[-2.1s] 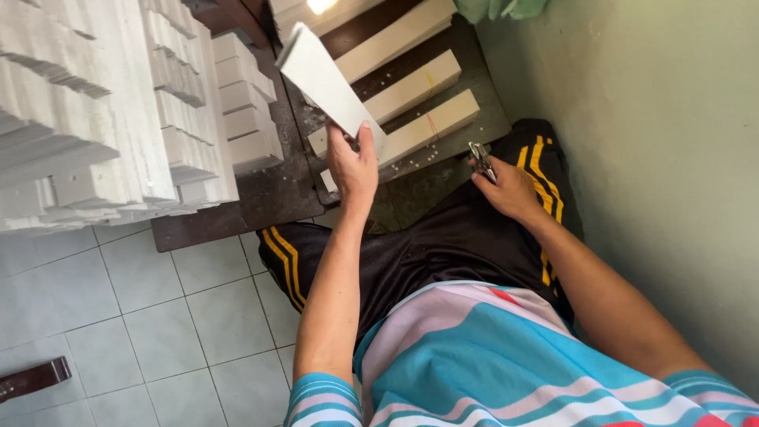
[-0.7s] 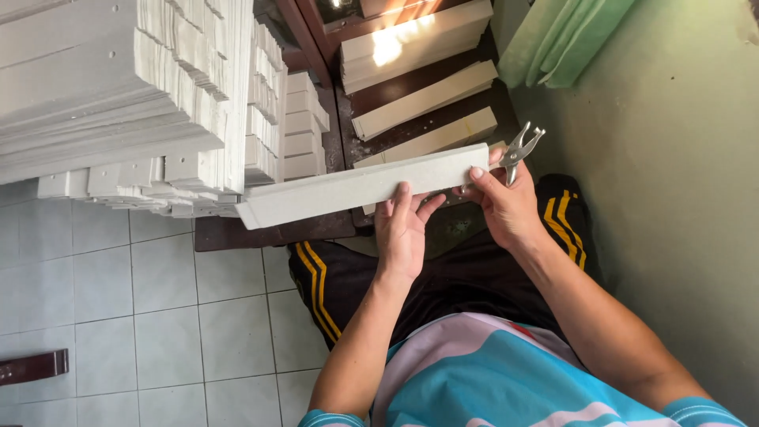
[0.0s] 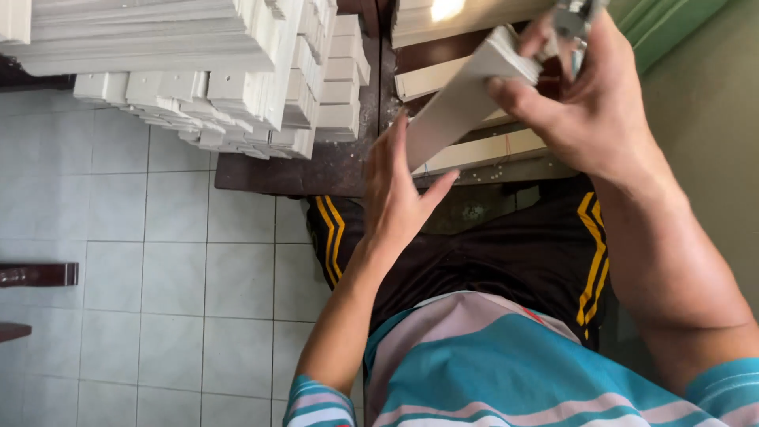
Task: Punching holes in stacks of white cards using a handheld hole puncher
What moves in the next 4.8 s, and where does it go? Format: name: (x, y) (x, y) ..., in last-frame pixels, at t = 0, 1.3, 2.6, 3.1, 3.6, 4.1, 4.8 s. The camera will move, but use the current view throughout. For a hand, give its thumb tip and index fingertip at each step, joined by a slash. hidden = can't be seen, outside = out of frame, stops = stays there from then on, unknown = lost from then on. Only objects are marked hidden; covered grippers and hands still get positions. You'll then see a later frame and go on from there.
metal hole puncher: (574, 26) (479, 59) outside (580, 159) (564, 178) (554, 184) (550, 183)
stack of white card strips: (460, 104) (461, 101) outside outside outside outside hidden
left hand: (456, 170)/(403, 115) (477, 137)/(462, 108) (147, 65)/(51, 8) outside outside outside outside
right hand: (495, 80)/(531, 52) (468, 93)/(488, 57) (506, 41)/outside (554, 173)/(557, 158) (544, 189)/(546, 176) (539, 193)/(540, 181) (537, 192)/(538, 183)

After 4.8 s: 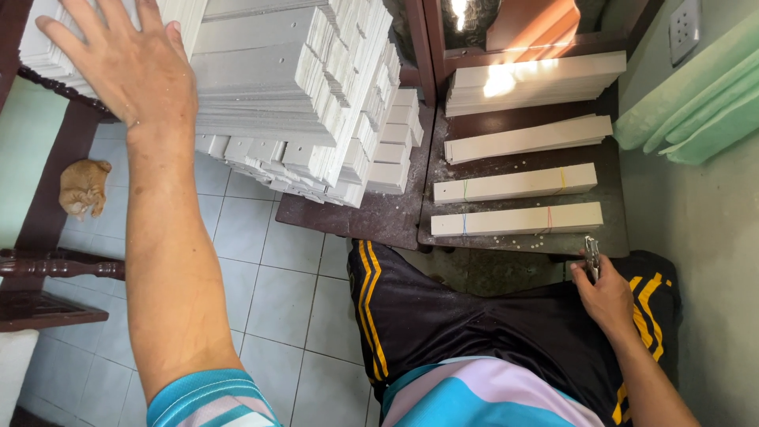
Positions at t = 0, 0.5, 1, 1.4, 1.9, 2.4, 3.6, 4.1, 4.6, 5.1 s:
metal hole puncher: (592, 259) (589, 257) (589, 257) (589, 258) (586, 258) (587, 257) (620, 266) stops
stack of white card strips: (528, 138) (528, 138) (528, 138) (528, 138) (528, 138) (528, 138) (528, 138) (531, 136) (533, 126) (514, 122)
left hand: (172, 27)/outside (154, 143)/(93, 133) (181, 96)/(111, 95) (173, 72)/(121, 83) (168, 81)/(122, 90) (184, 85)/(122, 95) (497, 158)/(494, 124) (483, 161)/(479, 140) (489, 147)/(480, 131) (476, 170)/(466, 160)
right hand: (576, 265)/(580, 256) (574, 267)/(580, 256) (573, 266)/(580, 257) (573, 268)/(581, 259) (571, 266)/(580, 259) (572, 266)/(583, 266) (604, 265)/(608, 262) stops

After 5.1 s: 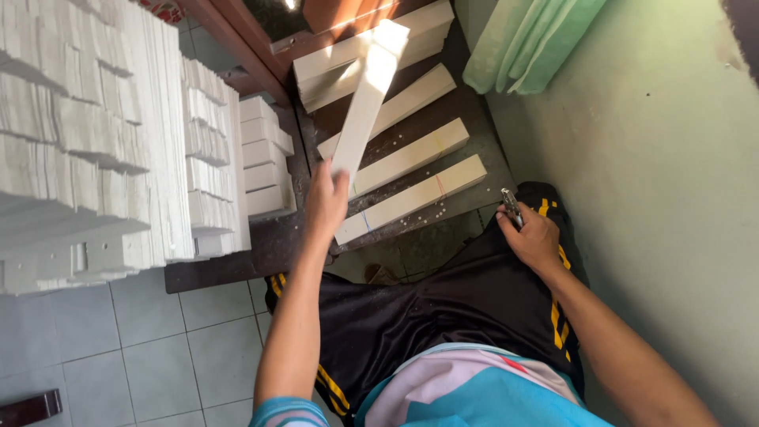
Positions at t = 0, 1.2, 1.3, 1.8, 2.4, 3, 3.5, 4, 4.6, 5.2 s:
metal hole puncher: (512, 208) (467, 269) (466, 265) (450, 262) (443, 264) (438, 261) (441, 258) (444, 255) (453, 264) (440, 266)
stack of white card strips: (368, 107) (368, 219) (367, 217) (358, 216) (358, 218) (363, 216) stops
left hand: (349, 172)/(337, 162) (396, 242)/(404, 230) (396, 241)/(401, 230) (392, 238)/(390, 232) (394, 237)/(390, 231) (399, 236)/(395, 229) (402, 239)/(396, 230) (403, 236)/(393, 229) (394, 241)/(388, 233) (396, 237)/(390, 230)
right hand: (500, 216)/(504, 212) (467, 284)/(477, 284) (469, 280)/(472, 280) (455, 275)/(465, 281) (447, 275)/(460, 282) (443, 271)/(455, 277) (446, 275)/(446, 272) (447, 266)/(457, 268) (457, 278)/(465, 283) (440, 281)/(445, 280)

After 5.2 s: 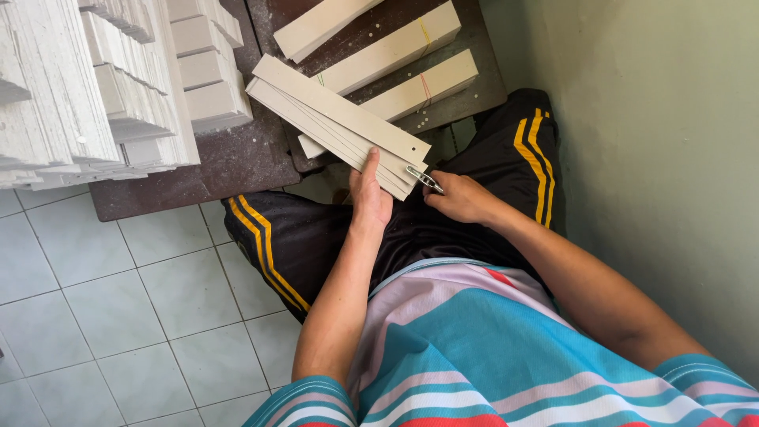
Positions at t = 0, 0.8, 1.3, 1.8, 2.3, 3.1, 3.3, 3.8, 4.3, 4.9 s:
metal hole puncher: (425, 180) (437, 166) (447, 175) (428, 178) (428, 177) (453, 174) (451, 177) (430, 182) (427, 181) (445, 177)
stack of white card strips: (338, 125) (346, 118) (343, 113) (344, 114) (345, 112) (349, 109) stops
right hand: (425, 196)/(430, 196) (444, 183)/(446, 181) (455, 191)/(464, 195) (432, 191)/(440, 197) (432, 194)/(428, 191) (455, 190)/(471, 196) (456, 192)/(469, 201) (432, 196)/(439, 200) (428, 201)/(425, 197) (444, 191)/(444, 190)

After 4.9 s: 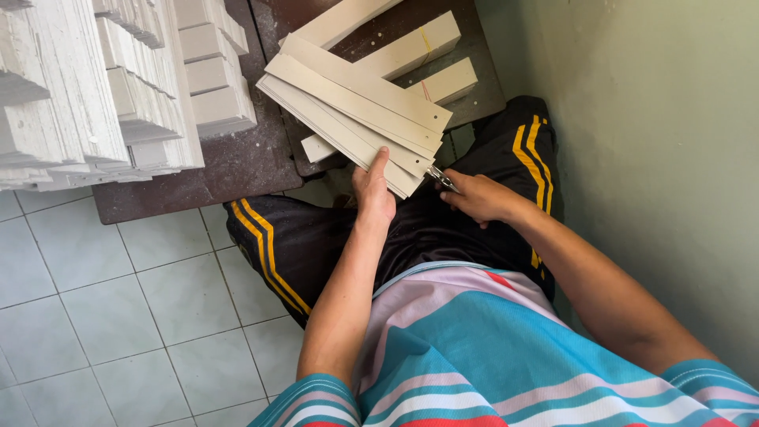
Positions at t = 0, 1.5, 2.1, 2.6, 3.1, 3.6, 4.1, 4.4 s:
metal hole puncher: (444, 180) (425, 184) (437, 173) (454, 181) (441, 186) (427, 182) (430, 179) (433, 177)
right hand: (443, 194)/(443, 193) (425, 205)/(425, 201) (443, 189)/(447, 191) (455, 196)/(474, 202) (443, 201)/(445, 204) (425, 201)/(424, 198) (432, 195)/(431, 192) (434, 193)/(436, 191)

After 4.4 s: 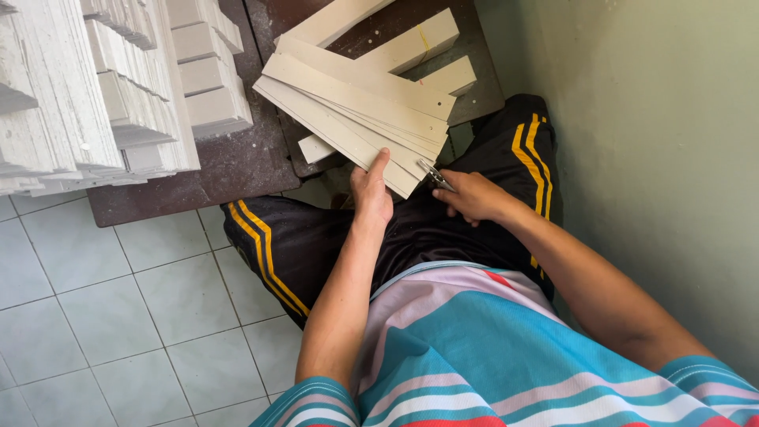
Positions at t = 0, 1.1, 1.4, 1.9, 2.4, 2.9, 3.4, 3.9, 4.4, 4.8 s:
metal hole puncher: (435, 177) (432, 189) (422, 185) (428, 180) (433, 179) (451, 185) (440, 191) (448, 185) (434, 190) (422, 185)
left hand: (387, 152)/(378, 149) (375, 155)/(375, 152) (378, 152)/(378, 148) (379, 159)/(380, 157) (386, 149)/(380, 148) (365, 143)/(376, 142) (371, 158)/(374, 155) (375, 149)/(375, 147) stops
right hand: (436, 193)/(437, 192) (433, 202)/(440, 206) (424, 200)/(432, 204) (431, 200)/(428, 195) (433, 194)/(446, 192) (452, 198)/(453, 204) (443, 205)/(446, 208) (452, 199)/(457, 202) (437, 203)/(443, 205) (423, 202)/(431, 203)

